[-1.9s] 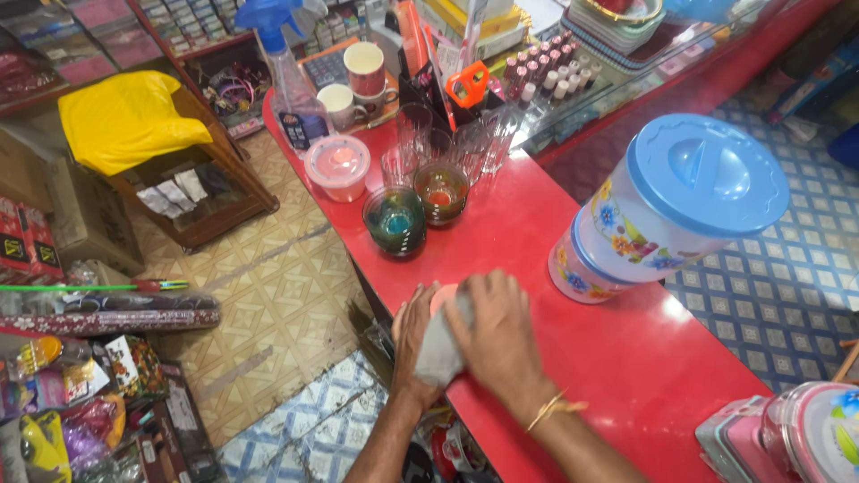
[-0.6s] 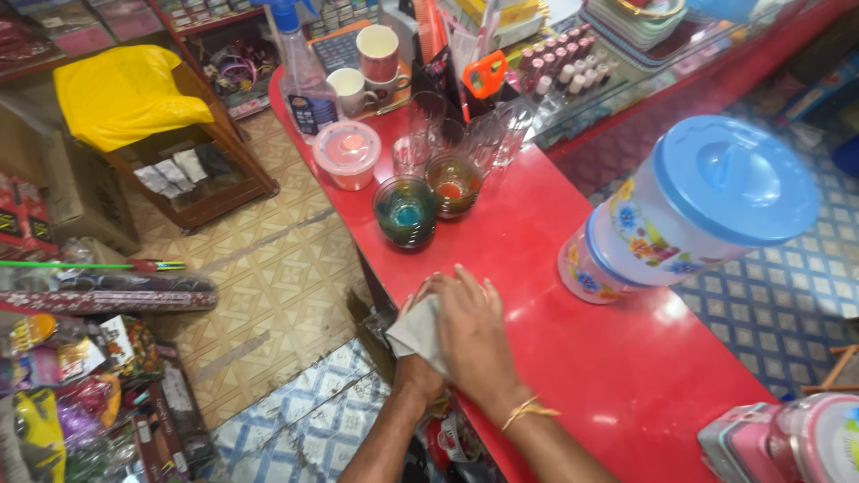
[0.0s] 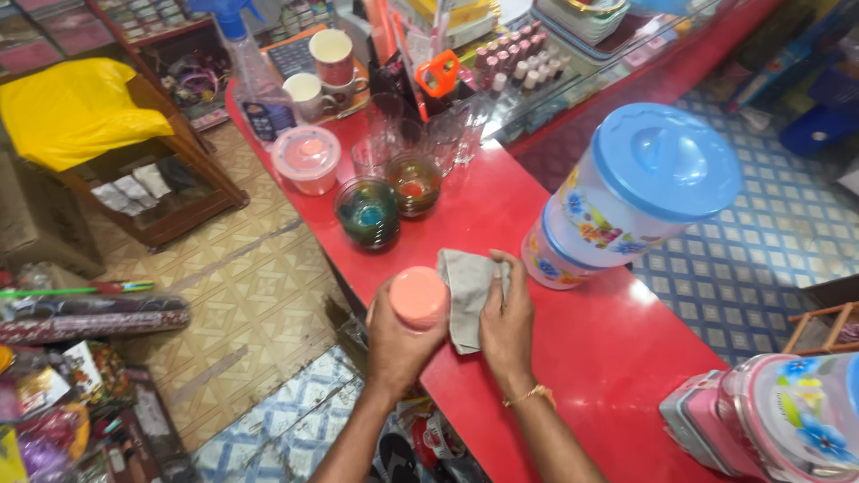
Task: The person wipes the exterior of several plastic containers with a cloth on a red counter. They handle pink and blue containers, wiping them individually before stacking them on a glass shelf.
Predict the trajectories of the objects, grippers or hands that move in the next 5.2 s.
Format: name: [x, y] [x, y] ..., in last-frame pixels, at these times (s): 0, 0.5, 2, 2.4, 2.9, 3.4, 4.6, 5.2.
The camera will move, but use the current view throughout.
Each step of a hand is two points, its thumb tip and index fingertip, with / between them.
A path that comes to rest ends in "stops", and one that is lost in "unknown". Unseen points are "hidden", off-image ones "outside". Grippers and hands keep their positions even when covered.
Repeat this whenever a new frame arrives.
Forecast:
small pink patterned container: [419, 299] [410, 319] [437, 324] [414, 319] [421, 372] outside hidden [341, 356]
grey cloth: [468, 294] [444, 296] [430, 271] [407, 274] [446, 280] [359, 316] outside [372, 313]
left hand: [445, 315]/[400, 275] [441, 340]/[417, 291] [460, 355]/[428, 278] [446, 334]/[390, 297] [421, 332]/[407, 323] [313, 386]/[310, 334] outside [344, 282]/[387, 289]
right hand: [487, 283]/[483, 266] [447, 285]/[434, 277] [435, 276]/[437, 270] [420, 261]/[412, 280] [453, 279]/[430, 288] [381, 324]/[338, 311] outside [390, 323]/[396, 278]

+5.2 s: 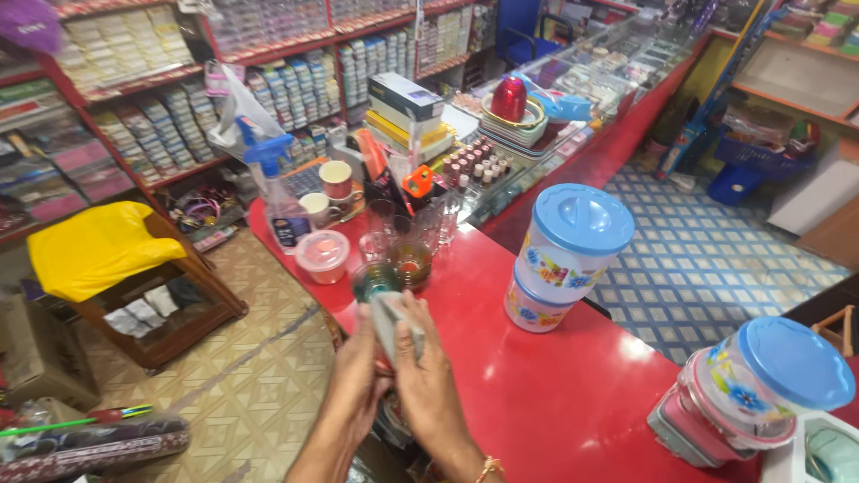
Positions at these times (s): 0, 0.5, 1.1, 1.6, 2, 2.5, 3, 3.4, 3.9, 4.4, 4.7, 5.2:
small pink patterned container: [381, 352] [458, 294] [490, 288] [485, 279] [485, 279] [451, 300] [464, 298] [481, 284] [481, 294] [463, 283] [461, 295] [453, 299]
grey cloth: [395, 326] [496, 291] [458, 284] [423, 310] [475, 315] [438, 302] [457, 302] [485, 314] [461, 288] [468, 308] [481, 309] [427, 293]
left hand: [365, 318]/[397, 323] [441, 309]/[417, 293] [487, 334]/[462, 303] [441, 332]/[449, 330] [467, 360]/[426, 302] [469, 349]/[422, 306] [475, 344]/[425, 314] [473, 332]/[442, 306] [459, 310]/[464, 307] [429, 295]/[437, 298] [428, 300]/[411, 302] [460, 319]/[428, 287]
right hand: [410, 325]/[406, 302] [512, 284]/[496, 283] [465, 270]/[451, 285] [431, 316]/[423, 299] [484, 300]/[479, 298] [445, 313]/[441, 273] [469, 312]/[460, 281] [492, 312]/[480, 297] [465, 277]/[443, 299] [477, 293]/[456, 289] [495, 304]/[487, 287] [444, 323]/[431, 279]

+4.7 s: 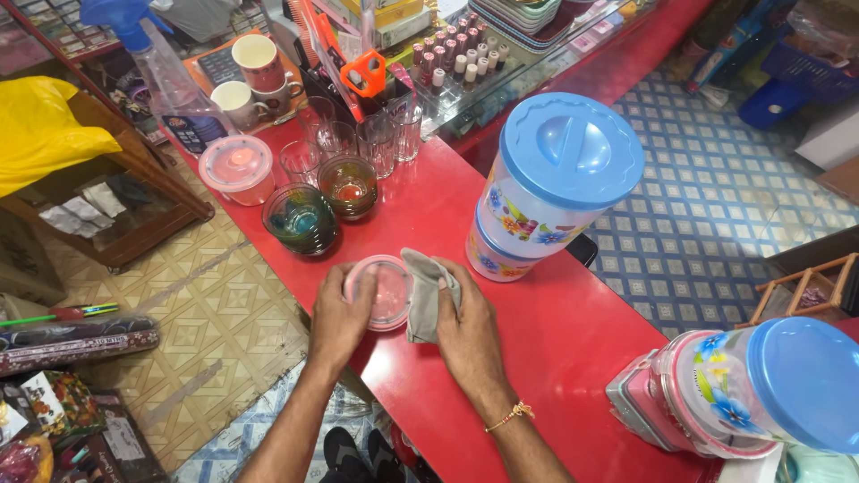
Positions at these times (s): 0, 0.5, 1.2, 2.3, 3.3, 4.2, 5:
small pink patterned container: [381, 293] [370, 296] [353, 301] [143, 302] outside hidden hidden
grey cloth: [427, 293] [361, 265] [373, 250] [377, 253] [397, 377] hidden hidden
left hand: [367, 270]/[351, 266] [405, 297]/[369, 253] [395, 319]/[360, 271] [288, 297]/[323, 244] [303, 408]/[301, 328] unknown
right hand: [444, 289]/[440, 263] [381, 303]/[367, 247] [369, 299]/[373, 245] [355, 285]/[360, 248] [370, 372]/[366, 334] unknown

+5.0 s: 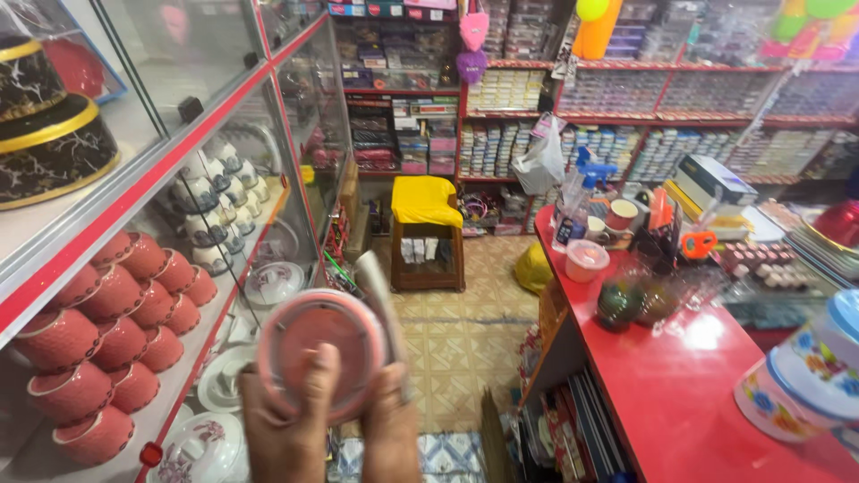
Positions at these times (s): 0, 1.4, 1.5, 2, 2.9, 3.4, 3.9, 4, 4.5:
small pink patterned container: [322, 356] [324, 262] [272, 261] [266, 297] outside outside hidden hidden hidden
grey cloth: [381, 306] [351, 215] [328, 243] [286, 224] [90, 255] outside outside outside outside
left hand: [327, 352]/[296, 340] [359, 277]/[293, 231] [323, 272]/[243, 232] [301, 326]/[225, 251] [2, 178]/outside unknown
right hand: [397, 364]/[372, 330] [384, 266]/[329, 263] [353, 274]/[310, 257] [317, 256]/[288, 270] [25, 175]/[4, 111] outside outside outside outside

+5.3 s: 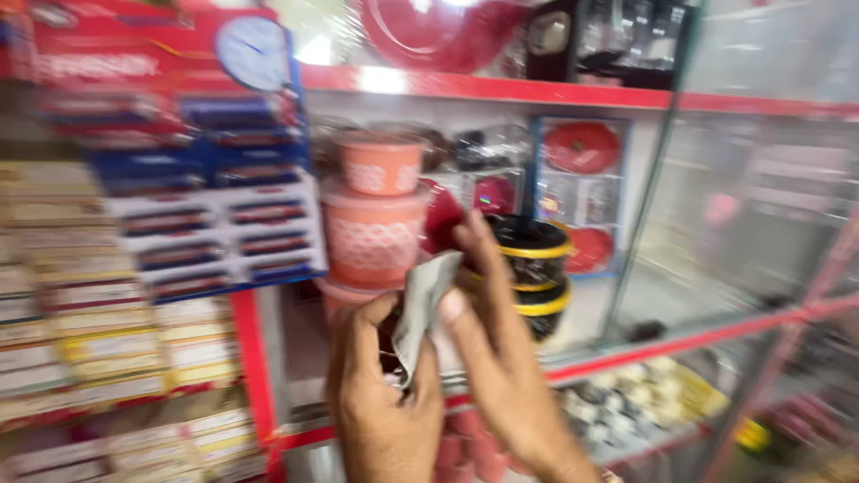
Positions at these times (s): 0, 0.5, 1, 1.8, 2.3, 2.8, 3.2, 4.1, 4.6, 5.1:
grey cloth: [421, 311] outside outside hidden hidden hidden hidden hidden hidden hidden
left hand: [432, 334]/[404, 299] outside/[552, 452] outside unknown
right hand: [440, 303]/[467, 219] outside/[692, 460] outside unknown

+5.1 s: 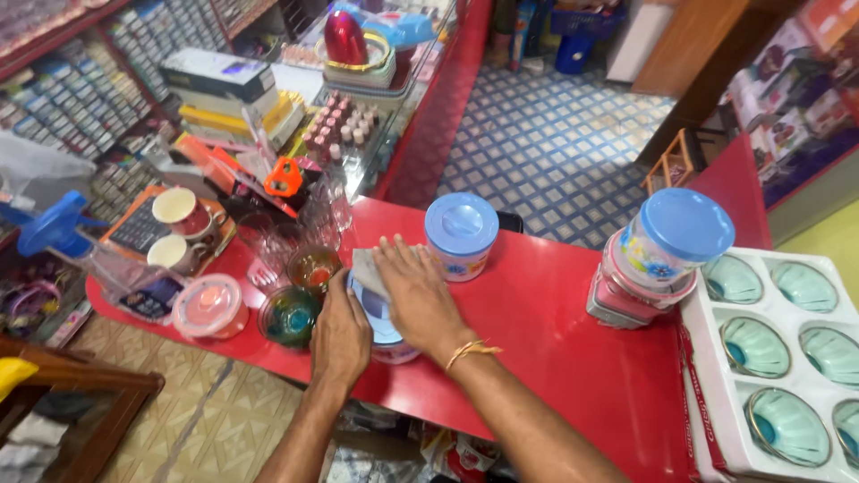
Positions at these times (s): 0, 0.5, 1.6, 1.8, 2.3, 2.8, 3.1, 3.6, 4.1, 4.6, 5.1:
grey cloth: [368, 272] [366, 305] [422, 249] [406, 230] [384, 266] [386, 284] [373, 281] [368, 238] [369, 254] [398, 273] [357, 269]
large floral container with blue lid: [385, 322] [382, 303] [403, 279] [406, 275] [384, 274] [398, 277] [394, 274] [389, 282] [401, 297] [394, 308] [378, 317]
left hand: [354, 289]/[346, 264] [352, 290]/[339, 256] [418, 247]/[411, 240] [408, 234]/[399, 229] [336, 265]/[332, 247] [355, 274]/[341, 260] [353, 277]/[337, 255] [350, 281]/[334, 257] [358, 275]/[350, 253] [389, 312]/[341, 308] [353, 283]/[343, 271]
right hand: [399, 300]/[380, 251] [382, 339]/[373, 279] [404, 326]/[433, 235] [407, 325]/[432, 235] [424, 274]/[406, 236] [399, 288]/[394, 268] [391, 283]/[382, 260] [384, 261]/[360, 220] [398, 260]/[373, 233] [418, 289]/[405, 251] [380, 278]/[360, 240]

